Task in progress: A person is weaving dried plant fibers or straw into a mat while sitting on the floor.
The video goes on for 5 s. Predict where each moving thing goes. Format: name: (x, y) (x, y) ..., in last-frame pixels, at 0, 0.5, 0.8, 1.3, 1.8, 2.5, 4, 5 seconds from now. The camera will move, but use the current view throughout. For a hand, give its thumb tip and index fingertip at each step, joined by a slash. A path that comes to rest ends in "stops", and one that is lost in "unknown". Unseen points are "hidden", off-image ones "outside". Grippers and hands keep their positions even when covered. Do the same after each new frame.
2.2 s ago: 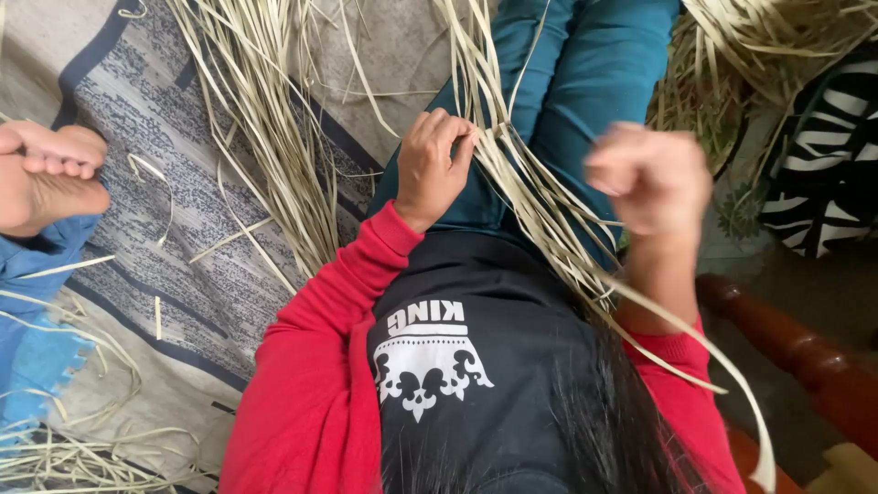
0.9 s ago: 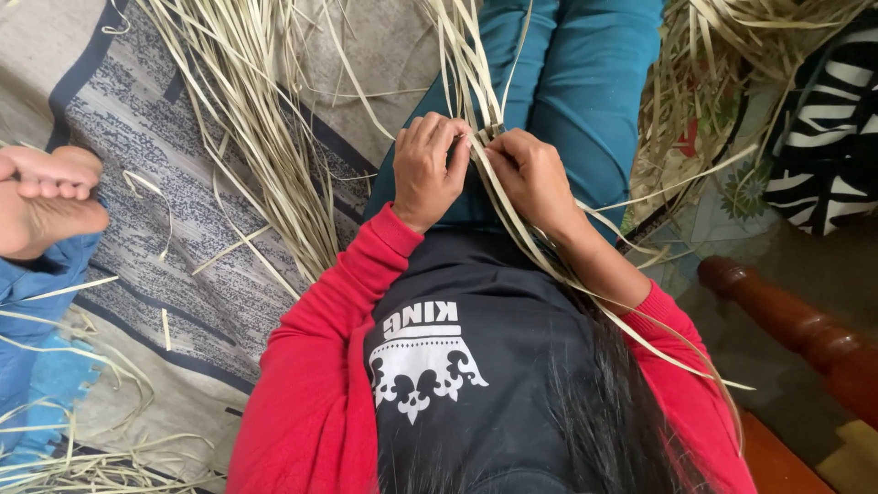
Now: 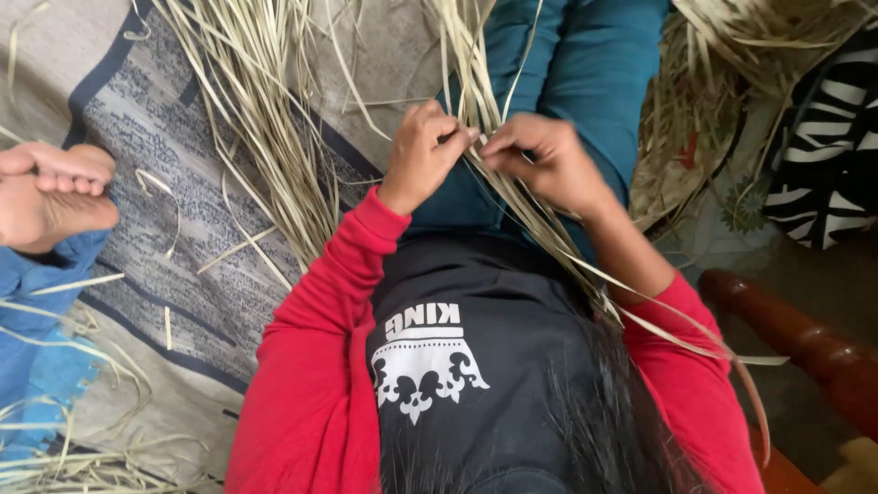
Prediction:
partly woven bundle of straw strips: (480, 140) (480, 138) (482, 141) (498, 138) (518, 151) (502, 147) (502, 147) (482, 134)
single long straw strip: hidden hidden hidden hidden hidden hidden (408, 82) (556, 78)
left hand: (473, 132)/(460, 141) (467, 131)/(445, 146) (464, 134)/(447, 147) (483, 133)/(464, 150) (509, 150)/(487, 155) (564, 30)/(577, 15) (449, 102)/(460, 98) (476, 133)/(446, 118)
right hand: (491, 165)/(488, 155) (461, 167)/(444, 149) (463, 168)/(457, 155) (579, 240)/(591, 247) (672, 282)/(661, 270) (627, 14)/outside (584, 47)/(596, 4) (498, 126)/(499, 121)

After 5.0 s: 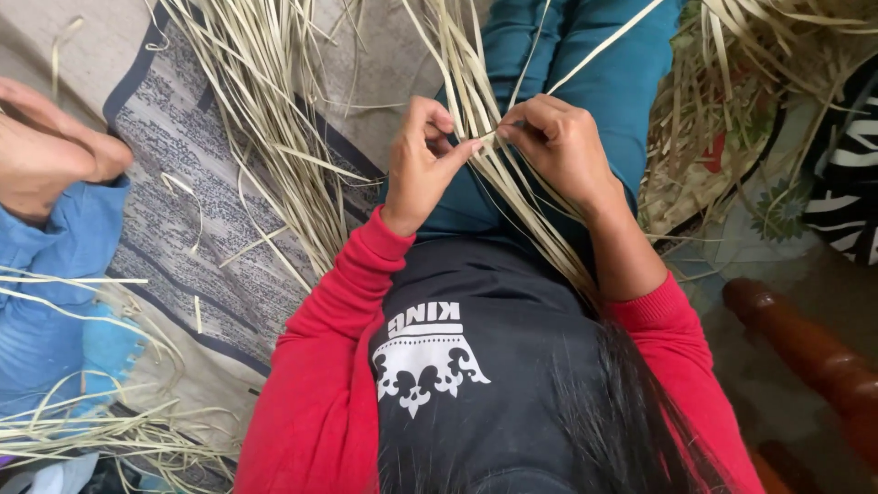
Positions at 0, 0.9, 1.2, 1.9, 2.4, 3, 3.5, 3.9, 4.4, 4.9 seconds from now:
partly woven bundle of straw strips: (487, 141) (483, 143) (476, 141) (491, 139) (501, 146) (499, 138) (490, 145) (503, 146) (507, 147) (508, 153)
single long straw strip: (562, 82) (562, 85) (565, 89) (569, 79) (574, 91) (588, 73) (571, 78) (576, 86) (577, 90) (584, 90)
left hand: (482, 140)/(452, 126) (461, 147)/(457, 151) (463, 150)/(460, 153) (480, 140)/(476, 150) (486, 144)/(477, 157) (487, 148)/(486, 147) (485, 141)/(471, 152) (491, 144)/(487, 148) (499, 140)/(492, 148) (509, 138)/(504, 146)
right hand: (504, 133)/(506, 127) (510, 134)/(515, 128) (484, 148)/(476, 121) (486, 162)/(476, 157) (504, 165)/(501, 166) (509, 126)/(511, 120) (489, 151)/(510, 160) (501, 174)/(503, 173) (508, 163)/(523, 168) (512, 174)/(518, 175)

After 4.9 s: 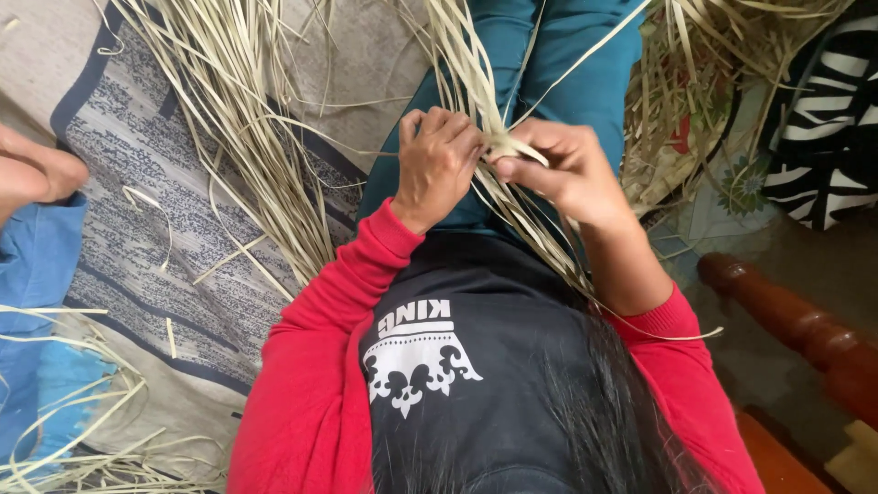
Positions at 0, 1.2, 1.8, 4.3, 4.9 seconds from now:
single long straw strip: (560, 80) (564, 111) (576, 96) (570, 79) (565, 85)
right hand: (494, 165)/(500, 166) (490, 173)/(495, 166) (495, 153)/(508, 152) outside (514, 152)/(506, 139)

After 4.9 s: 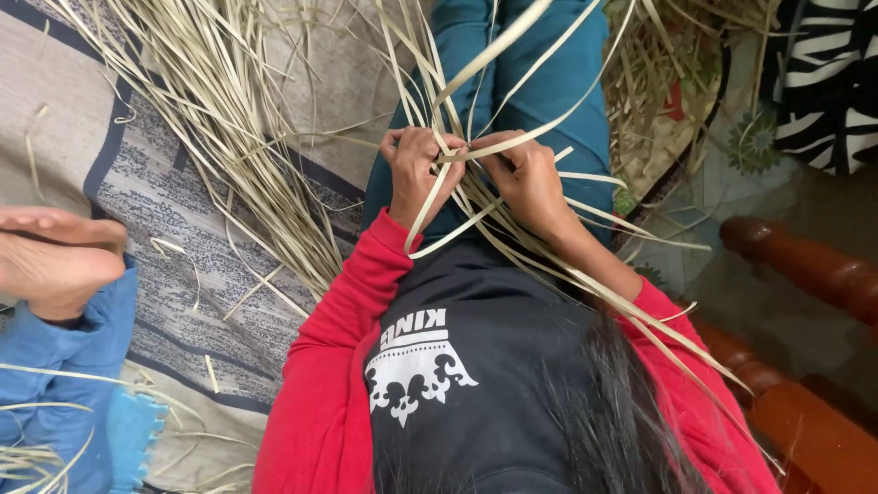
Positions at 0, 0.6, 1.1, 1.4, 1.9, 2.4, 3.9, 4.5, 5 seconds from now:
partly woven bundle of straw strips: (460, 151) (464, 151) (436, 142) (437, 147) (435, 154) (442, 150) (445, 130) (463, 115) (504, 113)
left hand: (466, 146)/(466, 144) (472, 147)/(471, 138) (418, 50)/(413, 42) (423, 59)/(414, 66) (367, 101)/(366, 109) (415, 146)/(418, 146) (415, 105)/(458, 80) (432, 120)/(474, 82) (479, 138)/(435, 76)
right hand: (485, 154)/(474, 144) (459, 183)/(462, 148) (475, 204)/(463, 140) (623, 219)/(515, 144) (471, 207)/(449, 140) (473, 196)/(456, 122) (474, 121)/(468, 121) (479, 140)/(472, 139) (531, 127)/(518, 130)

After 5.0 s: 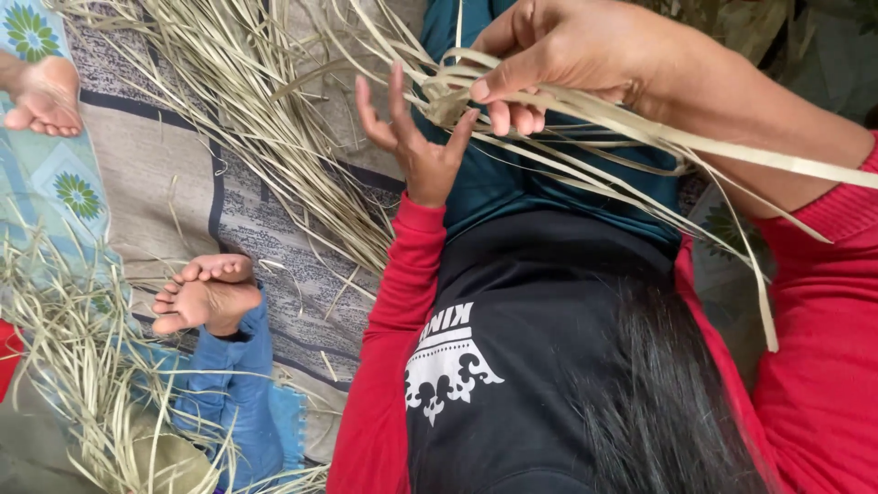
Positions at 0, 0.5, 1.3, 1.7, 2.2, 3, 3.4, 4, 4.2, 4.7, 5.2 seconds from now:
partly woven bundle of straw strips: (447, 96) (431, 101) (435, 110) (449, 117) (449, 124) (450, 134) (446, 131) (448, 135) (449, 136) (448, 133) (429, 132)
left hand: (478, 110)/(402, 73) (445, 121)/(417, 108) (449, 116)/(439, 104) (463, 124)/(450, 111) (460, 132)/(447, 121) (459, 136)/(445, 129) (457, 131)/(446, 123) (467, 133)/(457, 125) (466, 135)/(455, 125) (468, 153)/(451, 119) (437, 113)/(440, 110)
right hand: (480, 100)/(473, 106) (475, 115)/(455, 117) (551, 112)/(522, 91) (633, 181)/(615, 137) (486, 123)/(472, 110) (476, 134)/(463, 125) (476, 133)/(454, 121) (473, 133)/(467, 131) (475, 133)/(466, 130) (479, 133)/(462, 117) (446, 139)/(430, 133)

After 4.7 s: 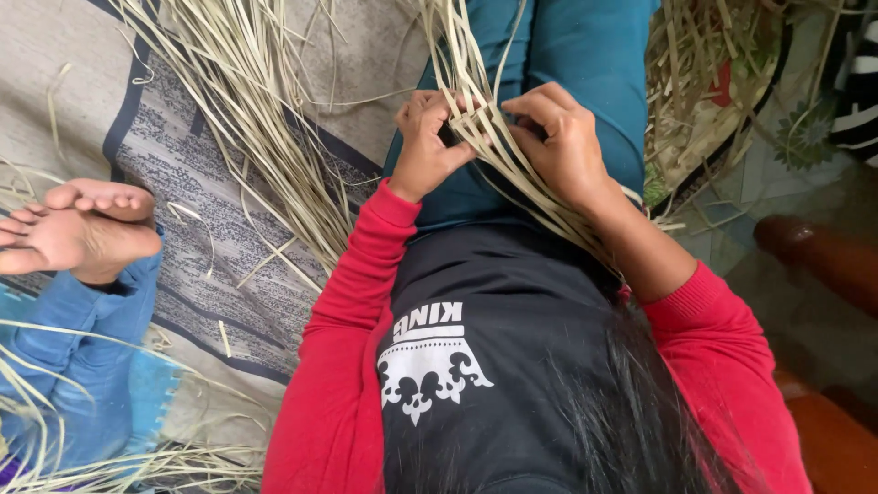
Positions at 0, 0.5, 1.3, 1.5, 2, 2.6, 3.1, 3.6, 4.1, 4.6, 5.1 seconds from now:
partly woven bundle of straw strips: (475, 119) (464, 111) (475, 120) (473, 121) (474, 120) (472, 121) (479, 119) (481, 118) (483, 134) (481, 127) (484, 138)
left hand: (479, 146)/(478, 107) (475, 95)/(477, 93) (481, 92)/(476, 98) (483, 92)/(472, 101) (459, 95)/(455, 93) (455, 123)/(454, 104) (467, 120)/(469, 120) (466, 125)/(458, 129) (491, 123)/(467, 132) (478, 80)/(399, 12) outside
right hand: (513, 132)/(505, 109) (488, 126)/(474, 113) (493, 125)/(486, 126) (496, 138)/(482, 123) (492, 132)/(485, 120) (486, 121)/(489, 113) (488, 115)/(488, 107) (513, 118)/(513, 90) (491, 201)/(512, 112) (506, 196)/(515, 114) (502, 186)/(520, 104)

